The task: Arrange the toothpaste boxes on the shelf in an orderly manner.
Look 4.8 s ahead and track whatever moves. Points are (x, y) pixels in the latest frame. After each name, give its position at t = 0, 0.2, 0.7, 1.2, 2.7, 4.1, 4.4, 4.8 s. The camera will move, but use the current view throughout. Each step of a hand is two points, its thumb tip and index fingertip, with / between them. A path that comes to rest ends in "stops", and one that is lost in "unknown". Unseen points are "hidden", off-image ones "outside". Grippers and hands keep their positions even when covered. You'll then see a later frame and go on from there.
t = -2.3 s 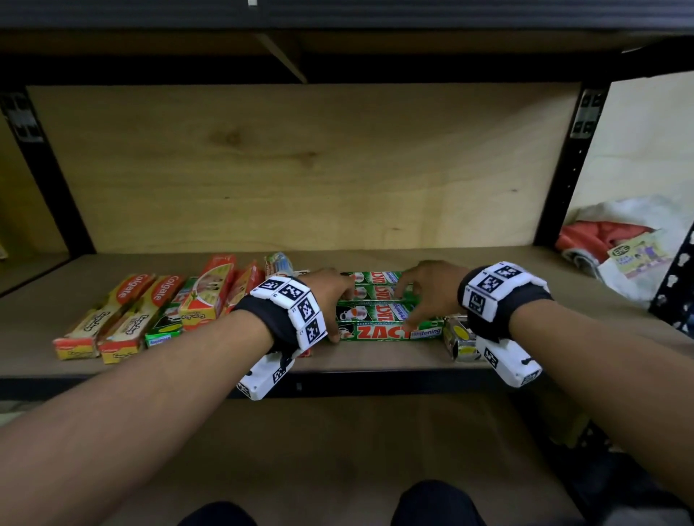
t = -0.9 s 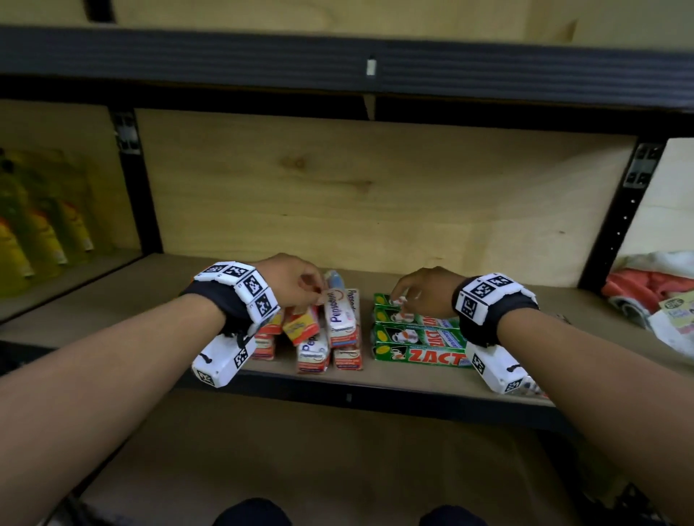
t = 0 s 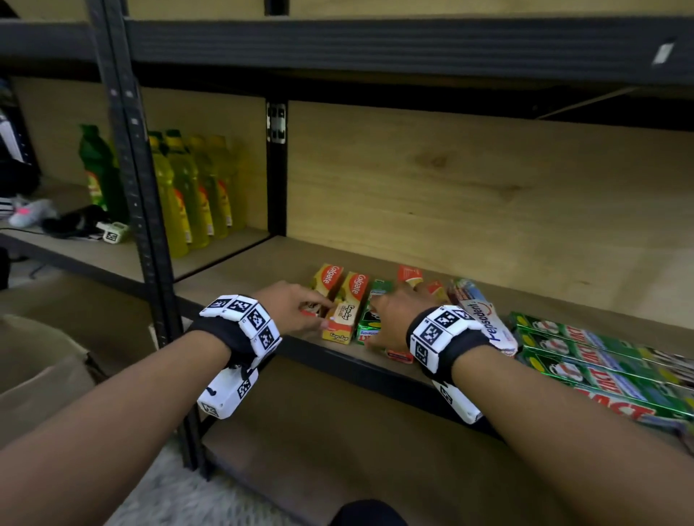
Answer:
green Zact toothpaste box: (374, 307) (374, 307) (361, 336) (389, 303) (431, 238) (620, 406) stops
left hand: (330, 323)/(336, 305) (333, 322)/(336, 303) (333, 322)/(335, 303) (351, 330)/(359, 289) (424, 222)/(402, 211) (565, 424)/(546, 371) (562, 430)/(561, 373) (563, 425)/(561, 373)
right hand: (366, 340)/(378, 316) (365, 339)/(377, 318) (355, 369)/(358, 326) (411, 299)/(377, 283) (467, 291)/(467, 268) (689, 456)/(666, 404) (692, 462)/(660, 402) (687, 461)/(655, 405)

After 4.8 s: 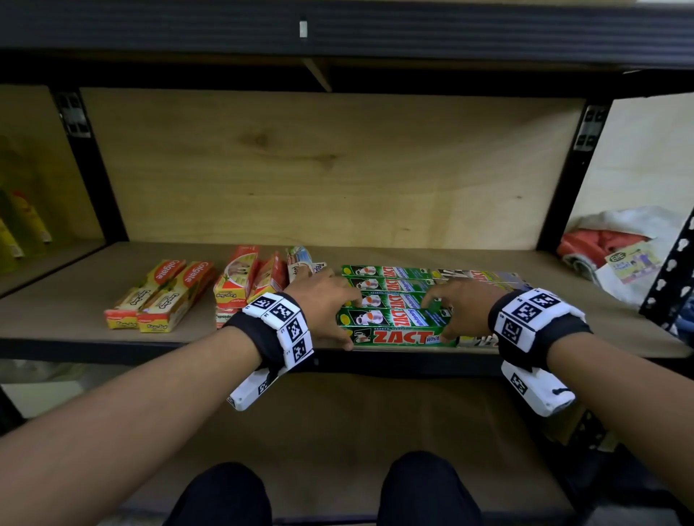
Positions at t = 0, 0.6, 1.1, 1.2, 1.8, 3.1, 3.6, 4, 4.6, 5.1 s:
green Zact toothpaste box: (393, 318) (366, 315) stops
red Colgate box with picture: (237, 274) (234, 278) (232, 277) (228, 277) (213, 275) (133, 278) (136, 264) (107, 299) stops
red Colgate box with picture: (268, 278) (268, 278) (254, 288) (251, 289) (252, 283) (148, 277) stops
red and white Pepsodent box: (227, 314) (227, 314) (227, 314) (227, 314) (227, 314) (227, 314) (227, 314) (227, 314) (235, 294) (217, 281)
white, red and blue Pepsodent box: (299, 261) (299, 261) (299, 261) (299, 261) (299, 261) (299, 261) (298, 274) (297, 285) (295, 276) (273, 279)
left hand: (356, 343)/(360, 304) (246, 266)/(236, 251) (236, 272)/(224, 276) (230, 275)/(225, 278) (208, 274)/(211, 275) (134, 272)/(132, 267) (150, 265)/(152, 266) (225, 273)/(218, 270) (250, 295)/(240, 284) (226, 276)/(219, 257)
right hand: (436, 342)/(422, 309) (320, 274)/(322, 270) (250, 281)/(265, 278) (241, 291)/(259, 288) (245, 269)/(259, 279) (147, 272)/(174, 270) (211, 263)/(203, 258) (280, 256)/(276, 253) (285, 277)/(306, 265) (278, 274)/(289, 257)

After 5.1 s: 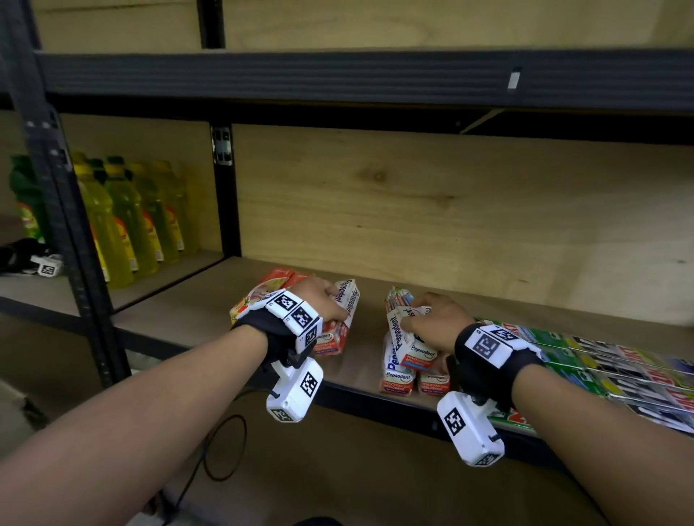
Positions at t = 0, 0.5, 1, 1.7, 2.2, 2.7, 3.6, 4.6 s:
red and white Pepsodent box: (338, 317) (274, 280) (257, 282) (263, 281) stops
red and white Pepsodent box: (397, 369) (397, 369) (397, 369) (397, 369) (400, 351) (380, 341) (386, 364) (395, 365)
red and white Pepsodent box: (434, 380) (434, 380) (434, 380) (434, 380) (432, 350) (428, 351) (433, 292) (395, 342)
white, red and blue Pepsodent box: (408, 329) (331, 327) (287, 326) (318, 321) stops
left hand: (346, 313)/(337, 291) (289, 271)/(286, 263) (272, 281)/(270, 265) (318, 280)/(319, 280) (413, 359)/(391, 335) (380, 344)/(379, 319) (342, 362)/(374, 349) (351, 361)/(363, 325)
right hand: (401, 320)/(409, 301) (332, 314)/(341, 303) (310, 318)/(308, 316) (389, 324)/(376, 311) (426, 345)/(438, 346) (409, 354)/(429, 343) (431, 309)/(429, 279) (412, 338)/(385, 332)

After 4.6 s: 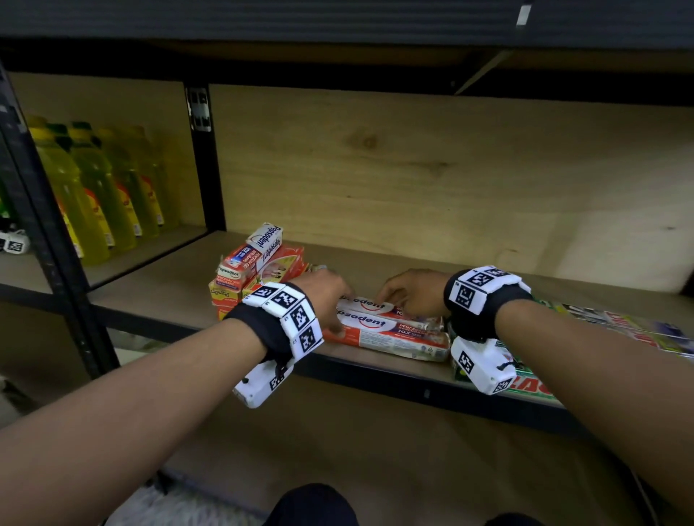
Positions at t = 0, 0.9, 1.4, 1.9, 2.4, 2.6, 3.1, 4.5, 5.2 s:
red and white Pepsodent box: (249, 255) (249, 255) (249, 255) (249, 255) (249, 255) (266, 239) (249, 257) (266, 261) (265, 266)
red and white Pepsodent box: (388, 335) (398, 311) (396, 305) (399, 305) (375, 300) stops
red and white Pepsodent box: (388, 311) (385, 290) (387, 287) (391, 288) (378, 282) stops
white, red and blue Pepsodent box: (308, 289) (308, 289) (308, 289) (308, 289) (308, 289) (308, 289) (277, 301) (349, 289) (340, 317)
left hand: (343, 332)/(354, 297) (351, 291)/(349, 283) (366, 304)/(365, 286) (367, 303)/(367, 283) (322, 272)/(323, 268) (286, 259)/(280, 251) (253, 265)/(249, 246) (278, 268)/(272, 263) (250, 260)/(282, 261)
right hand: (405, 308)/(377, 303) (417, 316)/(406, 295) (426, 310)/(415, 291) (427, 311)/(419, 292) (399, 297)/(390, 294) (361, 295)/(355, 290) (307, 322)/(283, 300) (325, 264)/(335, 240) (351, 327)/(326, 298)

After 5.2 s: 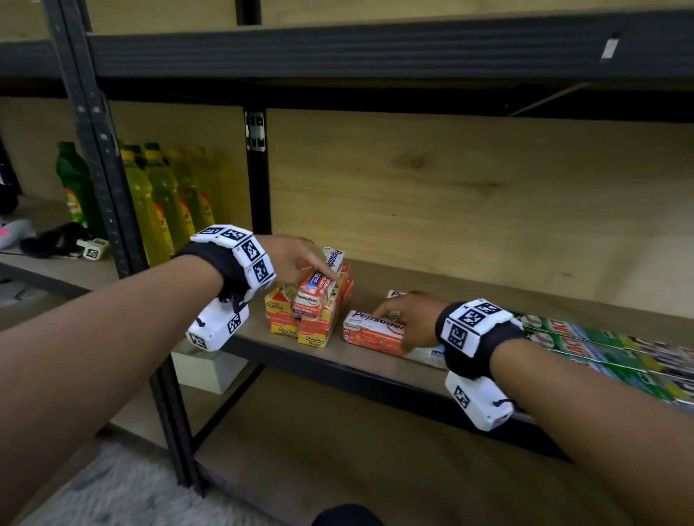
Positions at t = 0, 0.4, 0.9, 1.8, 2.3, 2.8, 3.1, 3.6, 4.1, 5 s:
red and white Pepsodent box: (319, 282) (336, 294) (330, 295) (430, 350) (422, 357) (423, 355) (423, 355) (427, 361) (426, 358) (420, 365)
white, red and blue Pepsodent box: (393, 337) (411, 338) (435, 335) stops
left hand: (306, 277)/(335, 278) (325, 293)/(348, 279) (307, 293)/(326, 273) (398, 351)/(416, 326) (403, 350)/(390, 314) (404, 352)/(399, 324) (402, 336)/(402, 322) (400, 341)/(400, 322) (400, 337)/(401, 321) (390, 297)/(385, 296)
right hand: (400, 347)/(374, 316) (429, 345)/(403, 322) (346, 302)/(351, 287) (480, 367)/(463, 345) (484, 382)/(470, 362) (483, 381)/(467, 352) (478, 369)/(473, 357) (457, 330)/(444, 309) (462, 330)/(440, 312) (446, 318)/(435, 312)

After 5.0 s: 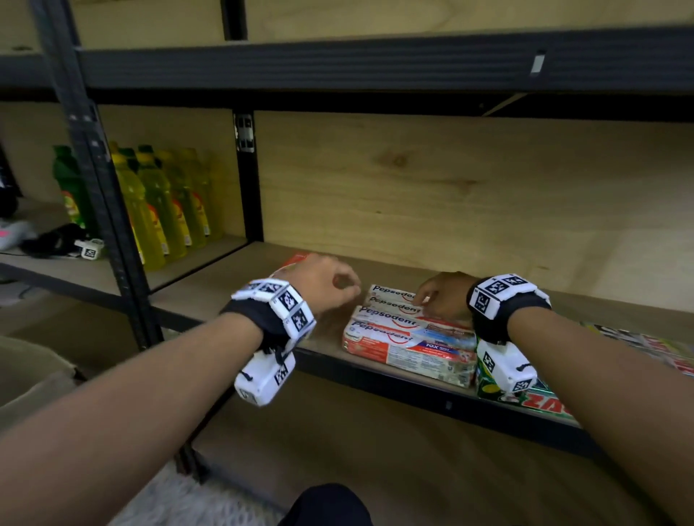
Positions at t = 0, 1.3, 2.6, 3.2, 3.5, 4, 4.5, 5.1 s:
yellow and red Colgate box: (269, 316) (269, 316) (269, 316) (284, 294) (284, 292) (282, 293) (283, 314) (292, 321)
yellow and red Colgate box: (295, 327) (295, 327) hidden (301, 304) (301, 307) (308, 305) stops
red Colgate box with picture: (292, 262) (244, 276) (194, 267) (185, 260) stops
red Colgate box with picture: hidden (296, 284) (226, 283) (229, 264) stops
left hand: (363, 290)/(360, 289) (260, 288)/(259, 274) (224, 274)/(222, 274) (287, 303)/(285, 287) (282, 302)/(282, 287) (280, 308)/(272, 292) (261, 308)/(283, 299) (273, 311)/(283, 296)
right hand: (419, 310)/(411, 304) (305, 295)/(307, 294) (259, 276)/(258, 272) (304, 299)/(314, 295) (285, 307)/(300, 306) (285, 310)/(304, 303) (309, 303)/(323, 300) (309, 312)/(314, 296)

